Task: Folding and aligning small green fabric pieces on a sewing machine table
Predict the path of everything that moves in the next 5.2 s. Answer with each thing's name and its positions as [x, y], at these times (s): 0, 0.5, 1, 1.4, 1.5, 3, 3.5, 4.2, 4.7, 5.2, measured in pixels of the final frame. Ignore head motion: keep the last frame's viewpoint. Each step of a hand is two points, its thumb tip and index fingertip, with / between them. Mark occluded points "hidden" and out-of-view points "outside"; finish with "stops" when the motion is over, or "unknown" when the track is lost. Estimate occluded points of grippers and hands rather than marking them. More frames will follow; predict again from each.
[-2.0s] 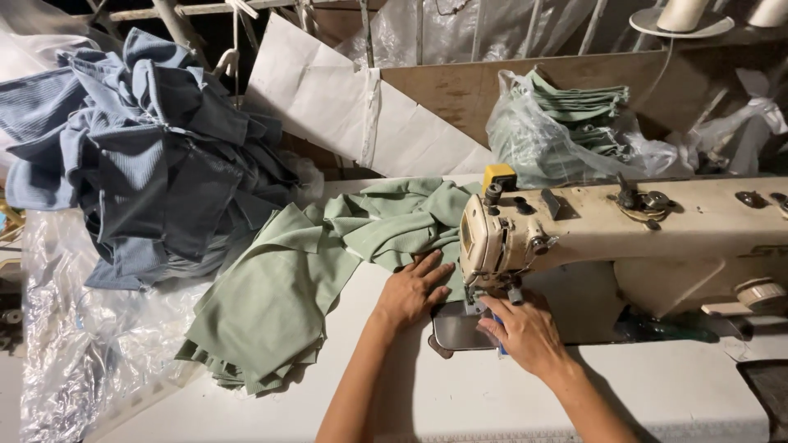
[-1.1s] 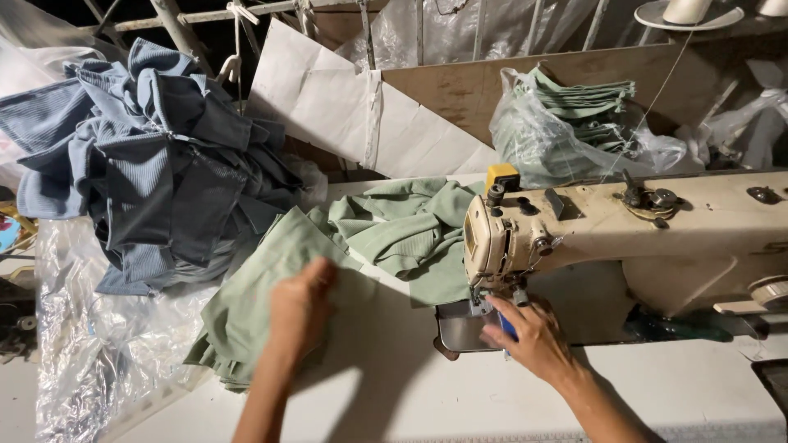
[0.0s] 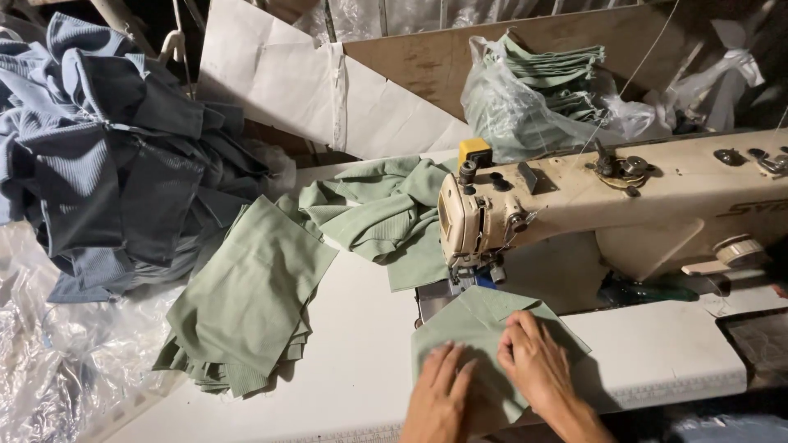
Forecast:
green fabric piece: [490, 345] [494, 353] [476, 367] [469, 360] [460, 346] [460, 356] [455, 352] [456, 348] [453, 337] [451, 326]
left hand: [470, 383]/[469, 366] [433, 362]/[416, 334] [412, 368]/[388, 360] [408, 354]/[429, 326] [474, 364]/[464, 329] [437, 370]/[415, 326] [424, 387]/[408, 341] [473, 329]/[471, 302] [465, 319]/[465, 293] [465, 319]/[463, 290]
right hand: [506, 349]/[511, 348] [691, 350]/[694, 334] [505, 307]/[502, 308] [505, 323]/[507, 335] [481, 351]/[468, 341] [490, 316]/[495, 296] [494, 340]/[495, 313] [489, 319]/[485, 302] [477, 306]/[471, 278] [481, 310]/[473, 288]

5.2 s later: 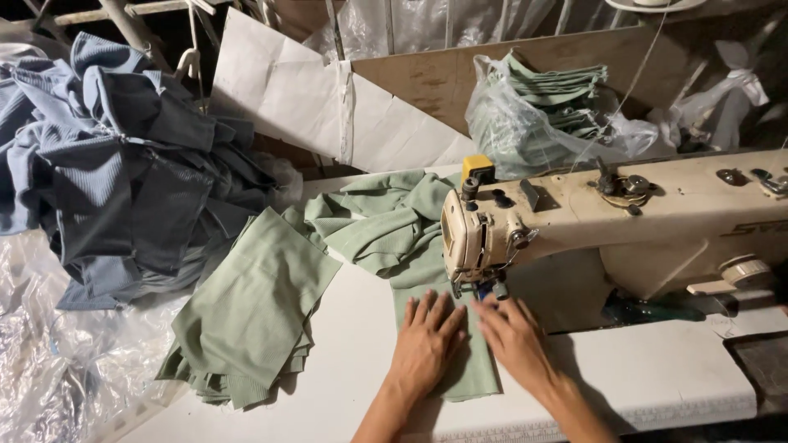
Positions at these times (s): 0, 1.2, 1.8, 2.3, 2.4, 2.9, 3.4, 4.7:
green fabric piece: [449, 342] [416, 282] stops
green fabric piece: [252, 302] [255, 303] [289, 324] [398, 385] [406, 385] [431, 390] [420, 383] [436, 417]
left hand: [464, 335]/[462, 305] [332, 295]/[333, 282] [355, 335]/[359, 314] [404, 393]/[386, 363] [412, 401]/[388, 371] [417, 409]/[421, 384] [417, 430]/[409, 392] [395, 383]/[391, 371]
right hand: [481, 326]/[473, 304] [472, 320]/[475, 290] [478, 317]/[477, 293] [464, 397]/[447, 374] [494, 388]/[484, 367] [495, 369]/[497, 377] [506, 440]/[497, 410] [483, 371]/[481, 363]

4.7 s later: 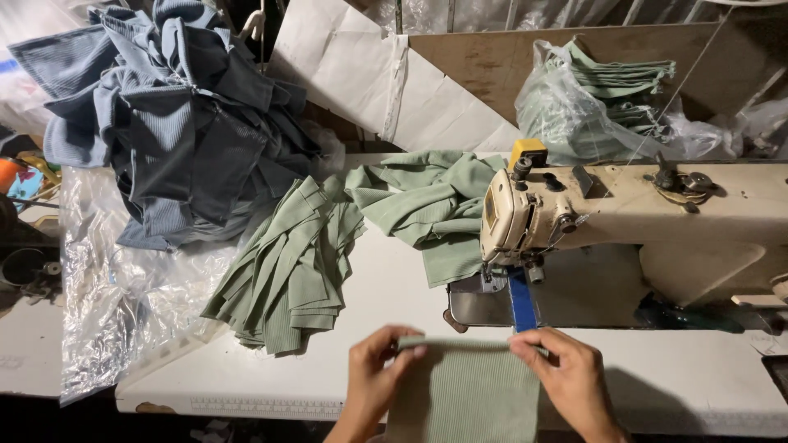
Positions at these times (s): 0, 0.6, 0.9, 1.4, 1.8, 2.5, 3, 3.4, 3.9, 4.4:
green fabric piece: [465, 388] [510, 360] [508, 363] [484, 361] [487, 353] [479, 348] [478, 337] [476, 332] [476, 319] [482, 291]
left hand: [424, 353]/[422, 342] [474, 345]/[458, 346] [473, 355]/[462, 342] [447, 326]/[442, 305] [450, 312]/[435, 295] [434, 314]/[447, 283] [497, 317]/[497, 292] [501, 312]/[496, 285] [489, 345]/[486, 312] [482, 297]/[477, 261]
right hand: [513, 354]/[512, 346] [530, 327]/[542, 305] [559, 352]/[573, 327] [512, 323]/[521, 294] [510, 321]/[524, 290] [500, 371]/[497, 345] [503, 315]/[501, 289] [503, 310]/[499, 284] [504, 357]/[501, 338] [504, 310]/[498, 291]

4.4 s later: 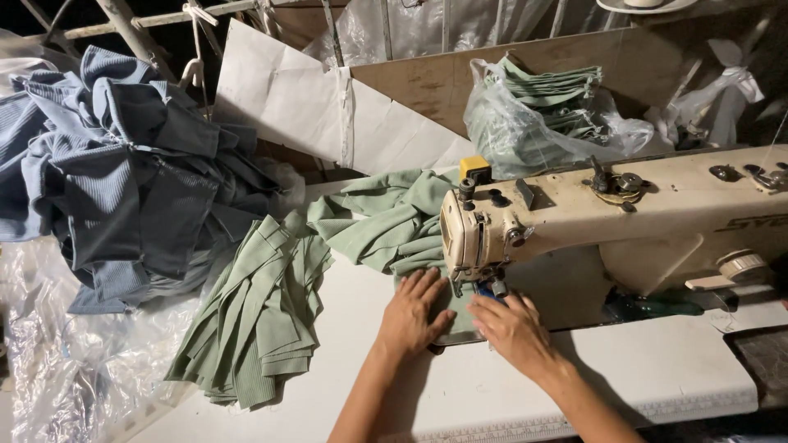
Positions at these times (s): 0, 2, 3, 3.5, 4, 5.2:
green fabric piece: [448, 308] [404, 272] stops
green fabric piece: hidden [247, 264] [408, 342] [432, 360] stops
left hand: [452, 312]/[444, 277] [225, 295]/[228, 296] [439, 387]/[445, 373] [428, 400]/[426, 371] [427, 430]/[426, 397] [390, 348]/[371, 342]

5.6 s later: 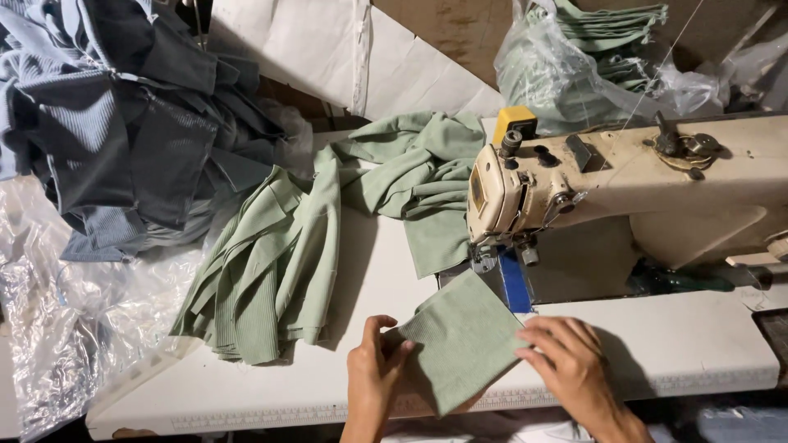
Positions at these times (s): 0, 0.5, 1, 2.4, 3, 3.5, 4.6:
green fabric piece: [459, 341] [459, 333] [464, 338] [463, 298] [458, 244] [436, 244] [436, 244]
green fabric piece: hidden hidden hidden hidden hidden [310, 228] [376, 270]
left hand: [412, 344]/[395, 329] [426, 352]/[436, 329] [479, 328]/[479, 293] [484, 336]/[481, 303] [460, 260]/[460, 229] [331, 247]/[331, 241] [350, 249]/[366, 266]
right hand: [515, 353]/[518, 336] [483, 399]/[485, 363] [506, 336]/[503, 303] [505, 341]/[501, 334] [496, 272]/[488, 266] [495, 271]/[497, 257] [498, 290]/[492, 278]

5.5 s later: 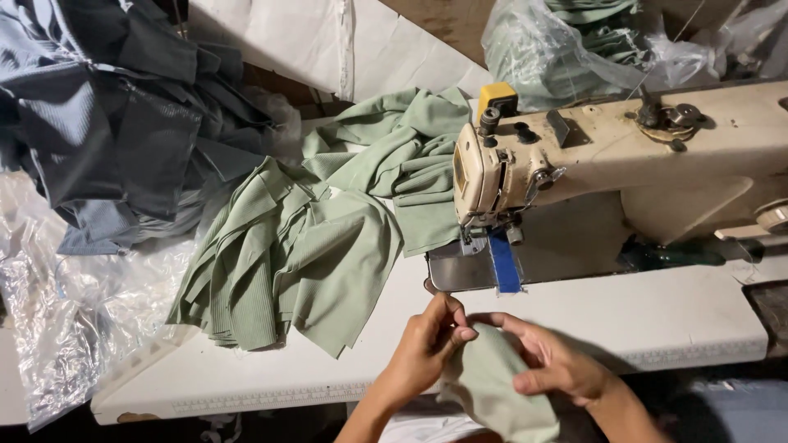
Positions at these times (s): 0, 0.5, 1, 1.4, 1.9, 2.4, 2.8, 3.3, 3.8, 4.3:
green fabric piece: [499, 381] [466, 315] [460, 311] [461, 312] [455, 332] [471, 294] [465, 292] [472, 323] [454, 322] [454, 322]
left hand: [469, 326]/[458, 327] [423, 304]/[429, 289] [432, 327]/[432, 315] [426, 343]/[428, 321] [409, 391]/[416, 389] [422, 267]/[420, 267] [420, 267]/[412, 268] [416, 351]/[405, 336] [421, 364]/[408, 354] [417, 303]/[410, 288]
right hand: [515, 379]/[475, 312] [494, 313]/[495, 306] [652, 277]/[653, 271] [489, 392]/[481, 373] [507, 419]/[493, 393] [508, 270]/[511, 265] [496, 307]/[500, 288] [508, 342]/[514, 319] [493, 329]/[494, 299] [497, 331]/[495, 300]

